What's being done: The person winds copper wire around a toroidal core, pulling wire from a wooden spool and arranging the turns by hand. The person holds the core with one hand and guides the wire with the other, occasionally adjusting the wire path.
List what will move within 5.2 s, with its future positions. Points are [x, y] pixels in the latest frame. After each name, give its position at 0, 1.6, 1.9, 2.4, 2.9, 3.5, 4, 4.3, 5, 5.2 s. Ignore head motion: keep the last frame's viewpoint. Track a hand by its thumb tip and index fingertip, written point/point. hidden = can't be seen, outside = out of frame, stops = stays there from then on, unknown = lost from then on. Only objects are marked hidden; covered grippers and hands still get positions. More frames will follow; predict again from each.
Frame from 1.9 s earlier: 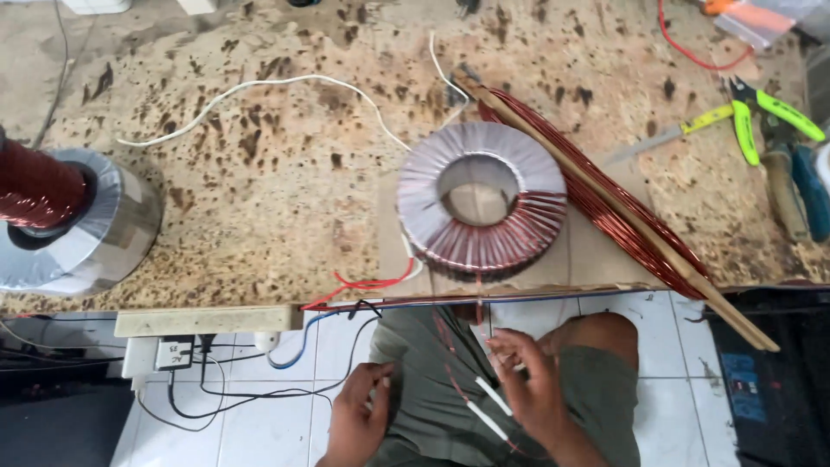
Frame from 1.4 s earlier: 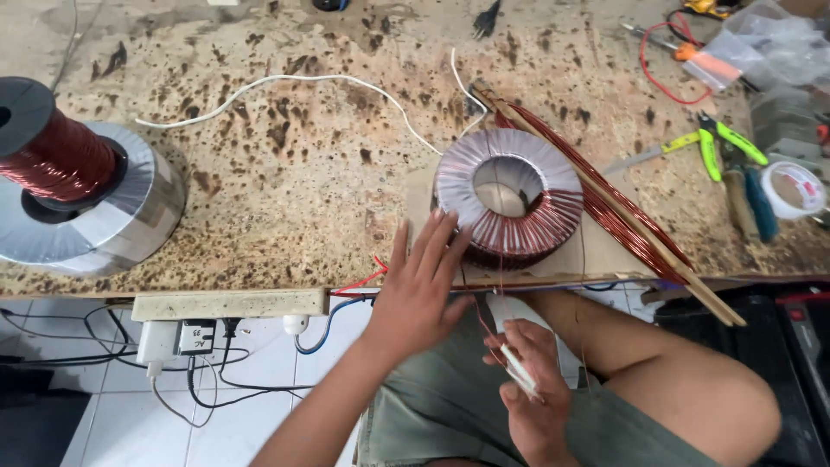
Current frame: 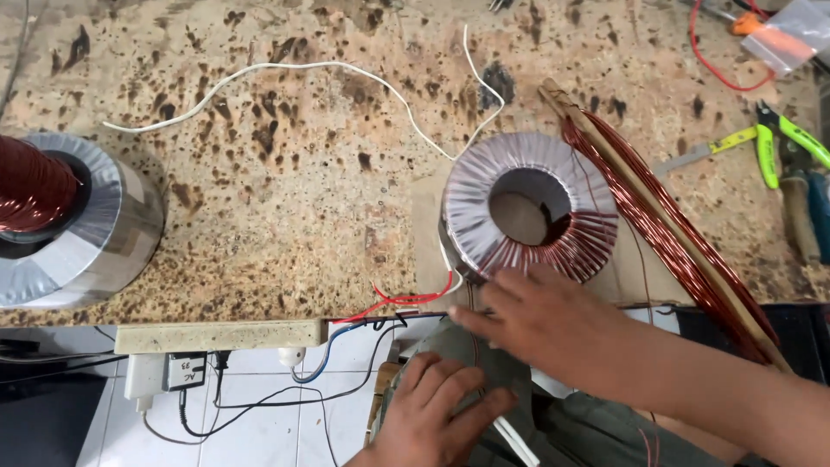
toroidal core with copper windings: [529, 211] [519, 178] [541, 193] [522, 186] [550, 190] [547, 190] [551, 192] [550, 196] [583, 199] [570, 197]
copper wire strands with white sleeves: [515, 441] [637, 212] [786, 162] [732, 247] [741, 212] [681, 276] [642, 288] [642, 288] [716, 318] [768, 323]
right hand: [511, 326]/[470, 309] [499, 213]/[486, 155] [556, 158]/[548, 110] [624, 148]/[615, 116] [637, 127]/[616, 106] [680, 182]/[645, 154] [684, 329]/[652, 310] [549, 288]/[596, 234] [553, 275]/[628, 207] [647, 350]/[650, 328]

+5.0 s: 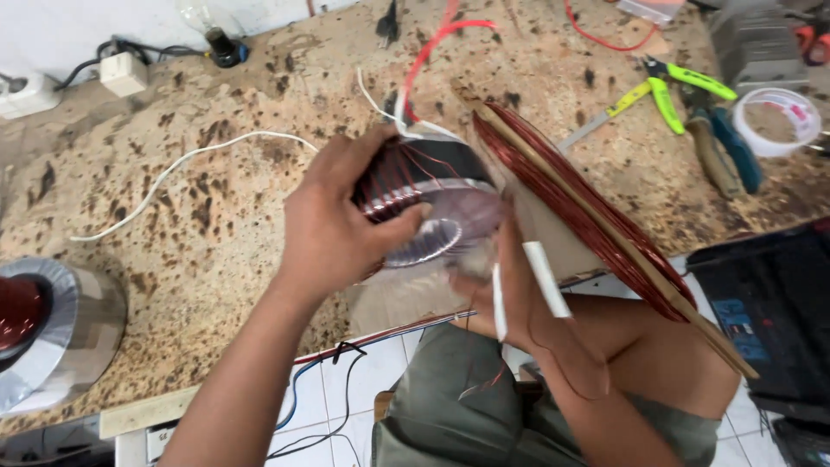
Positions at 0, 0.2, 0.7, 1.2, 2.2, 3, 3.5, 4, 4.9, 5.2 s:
wooden shuttle of copper wire: [597, 223] [597, 223] [575, 184] [587, 193] [610, 168] stops
yellow-handled knife: [607, 114] [607, 114] [634, 96] [660, 105] stops
copper wire strands with white sleeves: [525, 288] [513, 287] [513, 287] [513, 287] [526, 344] [475, 375] [446, 374] [424, 370] [435, 302] [434, 294]
left hand: [420, 209]/[390, 130] [403, 202]/[375, 129] [416, 210]/[386, 133] [411, 213]/[378, 134] [426, 236]/[383, 147] [428, 229]/[396, 155] [415, 227]/[385, 154] [408, 218]/[380, 148] [424, 200]/[391, 142] [423, 210]/[392, 139]
right hand: [449, 277]/[505, 195] [547, 328]/[545, 306] [578, 144]/[572, 116] [604, 181]/[600, 147] [480, 252]/[460, 232] [465, 257]/[437, 243] [451, 253]/[427, 238] [436, 260]/[419, 255] [435, 251]/[412, 259] [428, 242]/[408, 253]

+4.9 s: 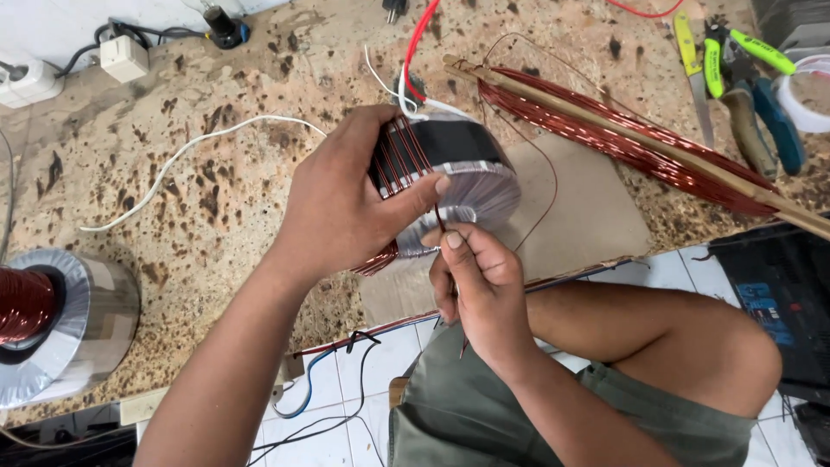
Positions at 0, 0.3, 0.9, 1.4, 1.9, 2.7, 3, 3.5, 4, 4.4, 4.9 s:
toroidal core with copper windings: [441, 185] [443, 188] [436, 193] [432, 199] [426, 204] [419, 211] [418, 205] [418, 201] [422, 205] [418, 194] [420, 186]
wooden shuttle of copper wire: [635, 143] [635, 143] [635, 143] [634, 142] [767, 100] outside outside [547, 379] [490, 377] [443, 318] [410, 248]
copper wire strands with white sleeves: [456, 298] [452, 288] [468, 284] [493, 368] stops
left hand: [439, 183]/[402, 121] [437, 195]/[402, 117] [433, 182]/[401, 107] [431, 176]/[396, 104] [435, 175]/[389, 100] [438, 179]/[396, 110] [435, 177]/[398, 112] [440, 189]/[396, 106] [439, 205]/[401, 118] [427, 193]/[391, 109] [428, 211]/[383, 108]
right hand: [451, 239]/[426, 247] [442, 229]/[421, 240] [472, 314]/[443, 289] [643, 179]/[679, 126] [735, 248]/[794, 198] outside outside [572, 454]/[558, 412] [498, 360]/[466, 329] [449, 306]/[445, 262] [495, 240]/[515, 223]

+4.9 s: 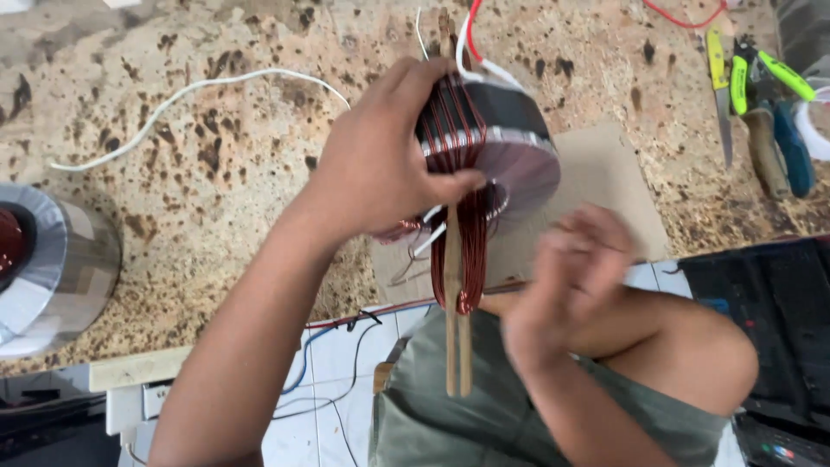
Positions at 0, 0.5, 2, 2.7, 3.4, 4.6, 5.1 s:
toroidal core with copper windings: [477, 156] [463, 155] [488, 154] [525, 175] [542, 166] stops
wooden shuttle of copper wire: [456, 221] [452, 227] outside stops
left hand: [481, 184]/[452, 66] [458, 210]/[422, 88] [497, 172]/[474, 64] [517, 208]/[495, 95] [544, 201]/[508, 95] [536, 176]/[513, 92] [538, 176]/[517, 92]
right hand: [552, 220]/[573, 205] [437, 94]/[434, 110] [490, 201]/[530, 132] [477, 254]/[487, 234] [479, 220]/[482, 240] [544, 220]/[511, 218] [526, 236]/[499, 231]

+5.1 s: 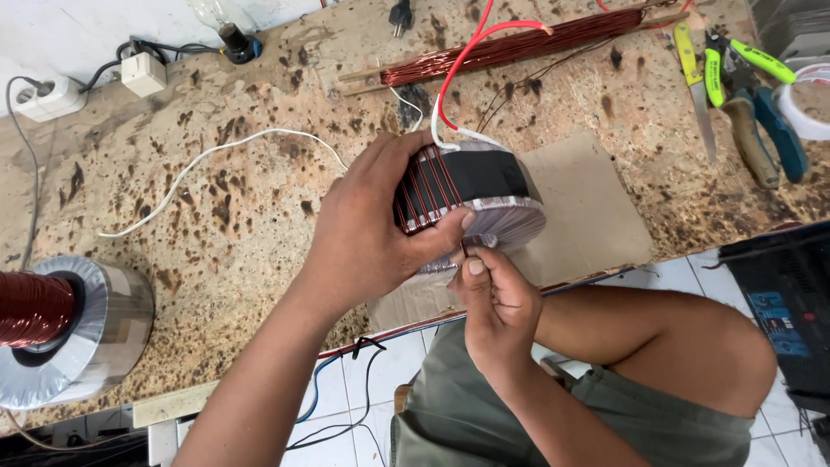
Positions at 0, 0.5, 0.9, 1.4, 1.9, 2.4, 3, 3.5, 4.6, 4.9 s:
toroidal core with copper windings: [464, 205] [469, 208] [465, 213] [464, 207] [464, 209] [458, 211] [454, 215] [459, 217] [449, 220] [433, 228]
left hand: [463, 212]/[435, 141] [463, 248]/[424, 142] [457, 257]/[421, 144] [458, 251]/[425, 142] [456, 250]/[423, 142] [446, 248]/[426, 145] [450, 222]/[427, 146] [437, 214]/[429, 145] [438, 227]/[410, 155] [411, 240]/[382, 164]
right hand: [475, 263]/[457, 259] [476, 262]/[461, 251] [475, 139]/[454, 164] [454, 163]/[437, 166] [452, 66]/[444, 71] [440, 85]/[430, 95] [439, 119]/[439, 133] [479, 275]/[500, 257] [473, 285]/[481, 262] [731, 164]/[775, 141]

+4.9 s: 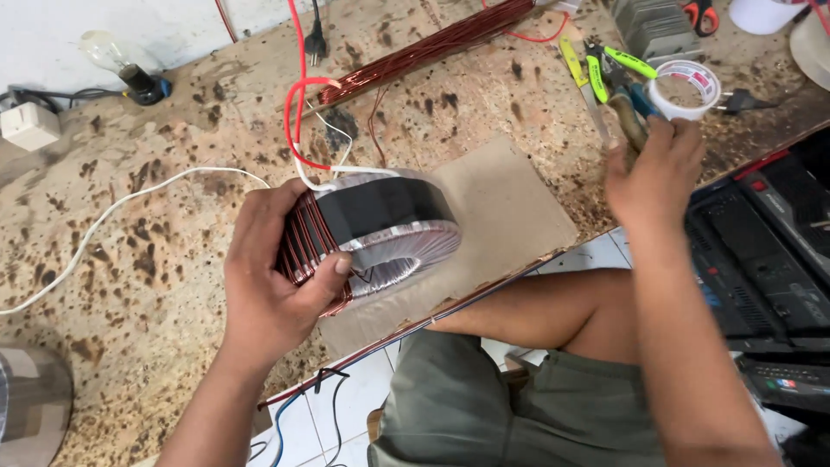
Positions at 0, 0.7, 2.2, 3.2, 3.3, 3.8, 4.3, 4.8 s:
toroidal core with copper windings: [367, 241] [372, 238] [360, 240] [356, 232] [357, 230] [373, 224] [384, 221] [376, 222]
pliers with teal and tan handles: [633, 114] [467, 231] [453, 264] stops
left hand: [346, 256]/[307, 187] [350, 265]/[310, 192] [348, 253]/[305, 181] [346, 253]/[311, 185] [347, 253]/[304, 182] [376, 266]/[330, 170] [385, 268]/[340, 177] [379, 263]/[324, 178]
right hand: [620, 149]/[648, 126] [455, 262]/[462, 232] [372, 280]/[368, 268] [380, 281]/[372, 285] [380, 281]/[373, 284] [382, 274]/[371, 288] [424, 137]/[411, 133] [343, 136]/[331, 134]

